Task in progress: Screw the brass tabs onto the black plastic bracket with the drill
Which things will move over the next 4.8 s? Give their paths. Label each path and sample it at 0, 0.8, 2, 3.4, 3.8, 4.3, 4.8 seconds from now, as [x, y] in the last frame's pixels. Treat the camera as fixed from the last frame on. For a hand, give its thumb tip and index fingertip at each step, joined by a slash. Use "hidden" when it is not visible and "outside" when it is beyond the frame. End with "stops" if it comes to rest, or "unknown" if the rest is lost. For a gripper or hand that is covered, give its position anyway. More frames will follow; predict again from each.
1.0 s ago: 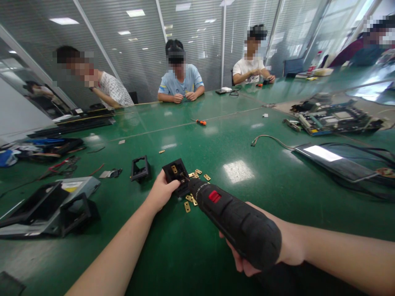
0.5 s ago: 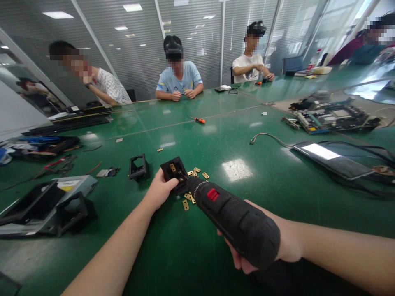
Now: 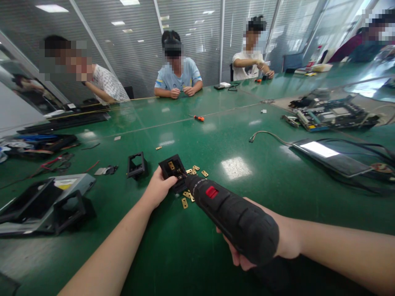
right hand: outside/[225, 244] outside/[228, 242] outside/[227, 242] outside/[225, 241] outside/[224, 240] outside/[222, 240] outside/[219, 237]

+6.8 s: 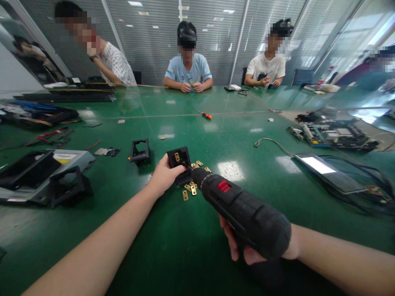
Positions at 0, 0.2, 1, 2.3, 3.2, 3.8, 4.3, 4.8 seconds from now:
right hand: [248, 276]/[224, 237] [247, 269]/[224, 239] [248, 292]/[218, 243] [241, 267]/[218, 232] [250, 285]/[221, 238] [238, 261]/[225, 239] [240, 266]/[228, 245] [240, 270]/[233, 245]

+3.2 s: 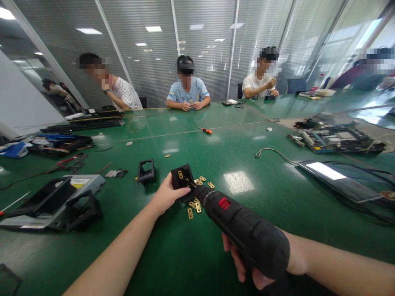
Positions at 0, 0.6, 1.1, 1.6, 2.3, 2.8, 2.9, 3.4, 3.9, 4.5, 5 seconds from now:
left hand: [192, 189]/[184, 175] [192, 189]/[185, 174] [193, 189]/[185, 174] [193, 189]/[186, 174] [193, 188]/[186, 174] [193, 188]/[186, 175] [193, 188]/[187, 175] [193, 188]/[186, 174] [193, 188]/[186, 174] [193, 189]/[186, 174] [187, 179]/[186, 173]
right hand: outside/[230, 259] [247, 285]/[233, 260] [249, 291]/[237, 266] [249, 295]/[242, 267] outside/[234, 262] outside/[237, 265] outside/[237, 266] outside/[238, 265] outside/[236, 265] outside/[238, 266] [247, 288]/[236, 264]

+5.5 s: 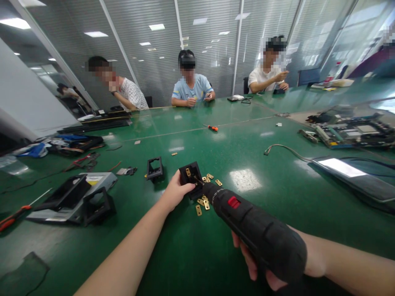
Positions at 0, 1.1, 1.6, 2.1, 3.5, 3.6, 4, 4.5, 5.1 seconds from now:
black and red cordless drill: [257, 229] [266, 208] [264, 208] [262, 212] stops
right hand: outside/[234, 251] [251, 232]/[240, 221] [252, 240]/[231, 206] [249, 244]/[244, 234] [250, 241]/[253, 238] [249, 242]/[253, 239] [250, 240]/[249, 235] stops

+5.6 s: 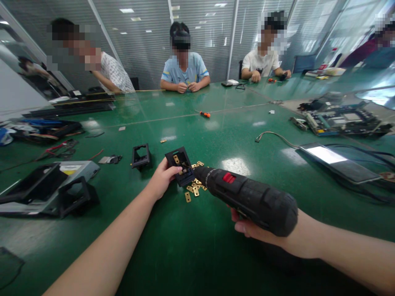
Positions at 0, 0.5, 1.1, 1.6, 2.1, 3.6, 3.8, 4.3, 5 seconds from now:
black and red cordless drill: [248, 197] [248, 199] [248, 198] [248, 198] [248, 199] [243, 197] [242, 202] [241, 200] [241, 208]
right hand: [236, 225]/[236, 218] [236, 226]/[238, 221] [236, 225]/[235, 219] [236, 224]/[235, 218] [235, 225]/[237, 220] [235, 227]/[235, 220] [234, 231]/[233, 221] [234, 234]/[234, 221] [234, 252]/[237, 229]

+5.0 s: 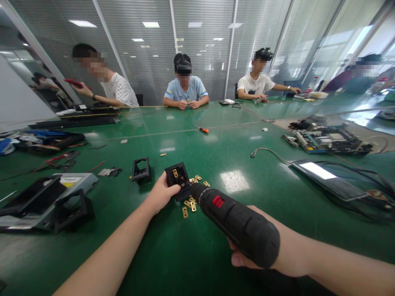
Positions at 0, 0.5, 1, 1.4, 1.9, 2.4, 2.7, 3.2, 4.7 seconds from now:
right hand: [231, 271]/[234, 246] [233, 275]/[228, 249] [232, 276]/[227, 249] [242, 272]/[236, 249] [239, 274]/[232, 250] [239, 270]/[229, 248] [237, 273]/[231, 249] [238, 275]/[230, 248] [233, 275]/[231, 248]

